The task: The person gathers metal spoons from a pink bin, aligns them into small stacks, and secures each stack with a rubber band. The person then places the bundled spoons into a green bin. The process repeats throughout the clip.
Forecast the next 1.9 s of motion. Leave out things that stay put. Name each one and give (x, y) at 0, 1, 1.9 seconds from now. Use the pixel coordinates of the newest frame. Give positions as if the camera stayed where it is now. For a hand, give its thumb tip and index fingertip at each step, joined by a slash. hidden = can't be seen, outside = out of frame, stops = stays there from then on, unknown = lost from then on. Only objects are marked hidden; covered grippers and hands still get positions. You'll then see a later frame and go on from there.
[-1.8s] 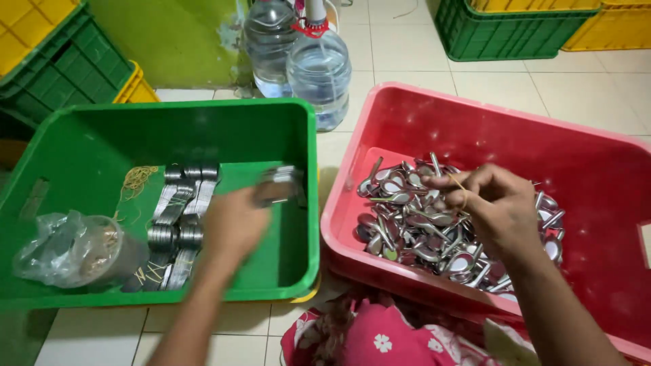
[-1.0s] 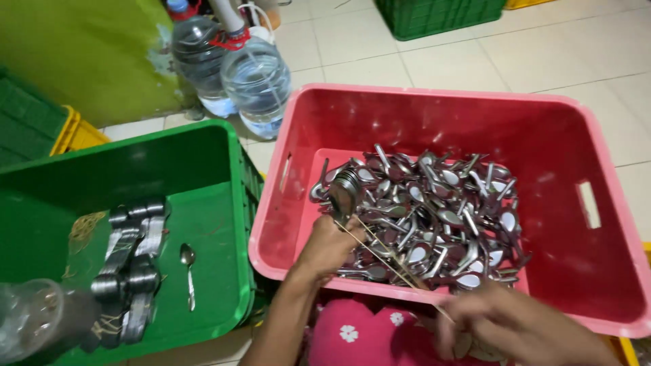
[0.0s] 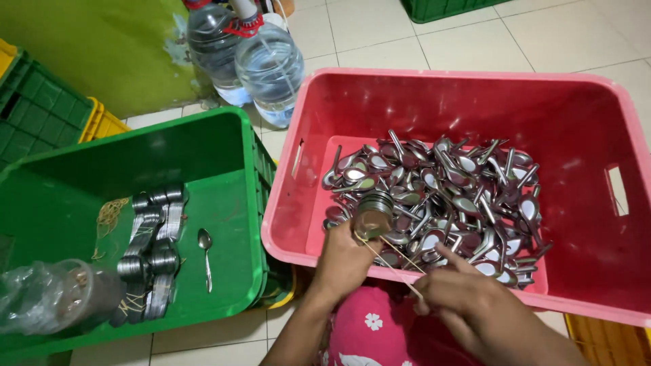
bundle of metal spoons: (370, 220) (411, 288) (388, 281)
tan rubber band: (392, 262) (390, 277) (433, 261)
left hand: (377, 243)/(383, 232) (387, 279)/(388, 279) (386, 252)/(370, 265)
right hand: (440, 308)/(432, 315) (427, 270)/(408, 276) (429, 286)/(413, 238)

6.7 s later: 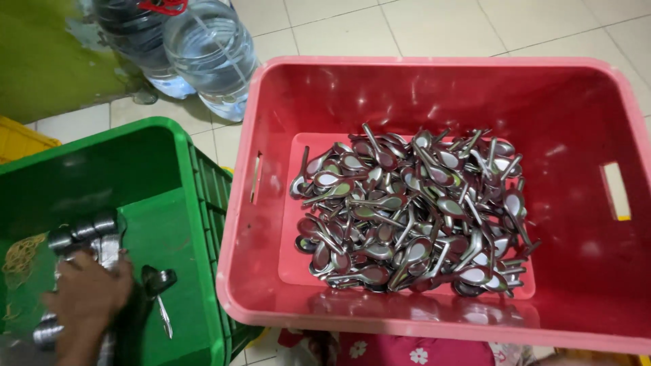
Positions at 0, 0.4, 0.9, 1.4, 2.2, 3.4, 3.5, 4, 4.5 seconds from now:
stack of metal spoons: hidden hidden (448, 189) (473, 168) (446, 133) (436, 163) (437, 166) (442, 155) (444, 157)
left hand: (127, 264)/(86, 263) (195, 206)/(159, 189) (384, 184)/(378, 166) (363, 204)/(355, 180) (432, 162)/(422, 166) (414, 156)/(404, 156) (418, 151)/(410, 153) (417, 138)/(410, 134) (358, 208)/(358, 191)

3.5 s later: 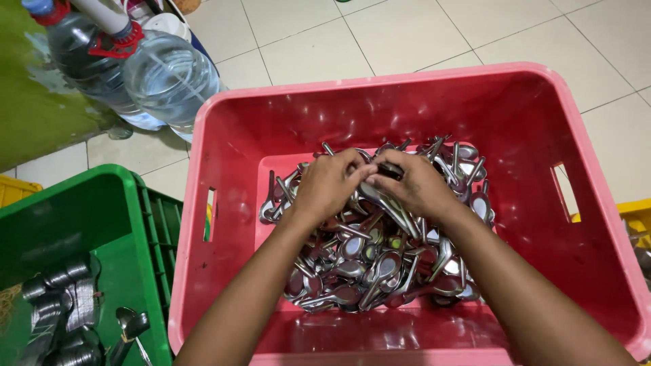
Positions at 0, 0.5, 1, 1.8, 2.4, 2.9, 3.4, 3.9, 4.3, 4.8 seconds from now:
stack of metal spoons: (388, 186) (387, 176) (395, 175) (384, 184) (398, 177) (380, 188) (382, 177) stops
left hand: (366, 173)/(361, 174) (360, 162)/(355, 159) (327, 227)/(328, 210) (374, 194)/(365, 167) (297, 193)/(290, 178) (303, 174)/(302, 172) (367, 167)/(358, 174) (372, 157)/(353, 159) (335, 140)/(348, 150) (345, 143)/(358, 142)
right hand: (372, 186)/(371, 173) (369, 168)/(366, 164) (389, 173)/(378, 161) (368, 197)/(366, 168) (389, 182)/(371, 159) (373, 197)/(365, 181) (372, 175)/(371, 161) (361, 184)/(364, 164) (376, 165)/(366, 149) (365, 168)/(355, 163)

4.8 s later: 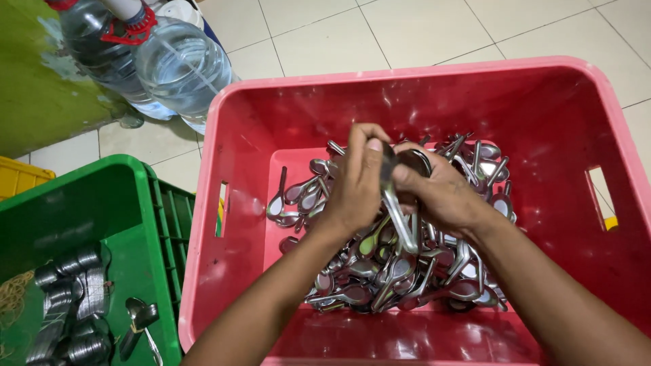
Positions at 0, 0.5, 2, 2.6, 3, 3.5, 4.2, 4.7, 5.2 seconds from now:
stack of metal spoons: (413, 178) (435, 173) (429, 173) (409, 190) (421, 177) (457, 157) (461, 151) (467, 151) (470, 150)
left hand: (374, 142)/(387, 141) (338, 204)/(341, 189) (364, 206)/(355, 197) (384, 169)/(392, 187) (370, 220)/(369, 206) (359, 127)/(355, 122) (427, 173)/(433, 191) (414, 160)/(420, 177) (383, 204)/(372, 204)
right hand: (392, 169)/(380, 162) (420, 161)/(417, 141) (409, 173)/(408, 145) (404, 197)/(400, 173) (412, 179)/(401, 154) (418, 146)/(437, 134) (431, 137)/(441, 118) (463, 124)/(467, 108) (464, 127)/(467, 108)

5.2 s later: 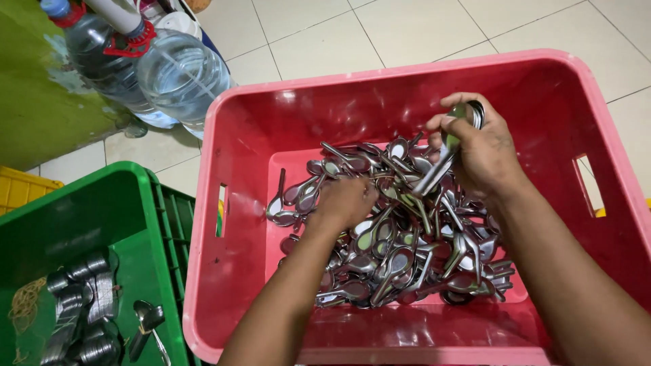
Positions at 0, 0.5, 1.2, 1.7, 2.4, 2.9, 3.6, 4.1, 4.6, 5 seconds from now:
stack of metal spoons: (453, 140) (418, 164) (421, 178) (414, 177) (425, 174) (434, 164) (421, 168) (427, 179) (418, 175) (427, 170)
left hand: (375, 199)/(366, 200) (359, 195)/(360, 194) (367, 186)/(361, 182) (365, 184)/(362, 184) (351, 204)/(353, 202) (374, 152)/(395, 157) (390, 161)/(394, 153) (364, 225)/(363, 224) (393, 149)/(393, 133) (357, 228)/(350, 224)
right hand: (445, 118)/(447, 100) (397, 173)/(398, 143) (410, 179)/(399, 163) (399, 193)/(397, 163) (404, 179)/(403, 163) (412, 151)/(412, 134) (398, 178)/(402, 153) (419, 173)/(396, 153) (393, 182)/(388, 164) (416, 171)/(394, 144)

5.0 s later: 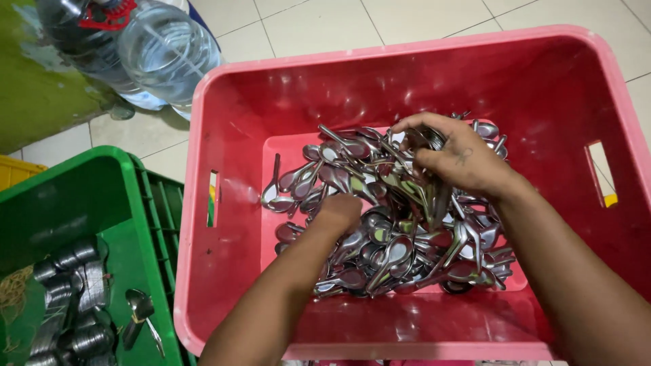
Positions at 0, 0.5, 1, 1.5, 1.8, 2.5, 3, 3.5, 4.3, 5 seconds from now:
stack of metal spoons: (432, 163) (432, 146) (444, 142) (425, 171) (436, 163) (428, 175) (421, 184) (431, 177) (427, 196) (430, 172)
left hand: (357, 221)/(349, 216) (403, 162)/(404, 164) (373, 225)/(361, 223) (395, 155)/(397, 142) (383, 215)/(373, 211) (377, 146)/(379, 144) (371, 195)/(365, 195) (359, 222)/(348, 215) (403, 183)/(394, 179) (405, 255)/(393, 240)
right hand: (420, 164)/(398, 135) (407, 136)/(421, 111) (427, 116)/(435, 93) (399, 179)/(396, 149) (419, 146)/(407, 125) (400, 164)/(391, 141) (404, 192)/(396, 162) (421, 166)/(405, 147) (400, 208)/(398, 183) (405, 150)/(398, 129)

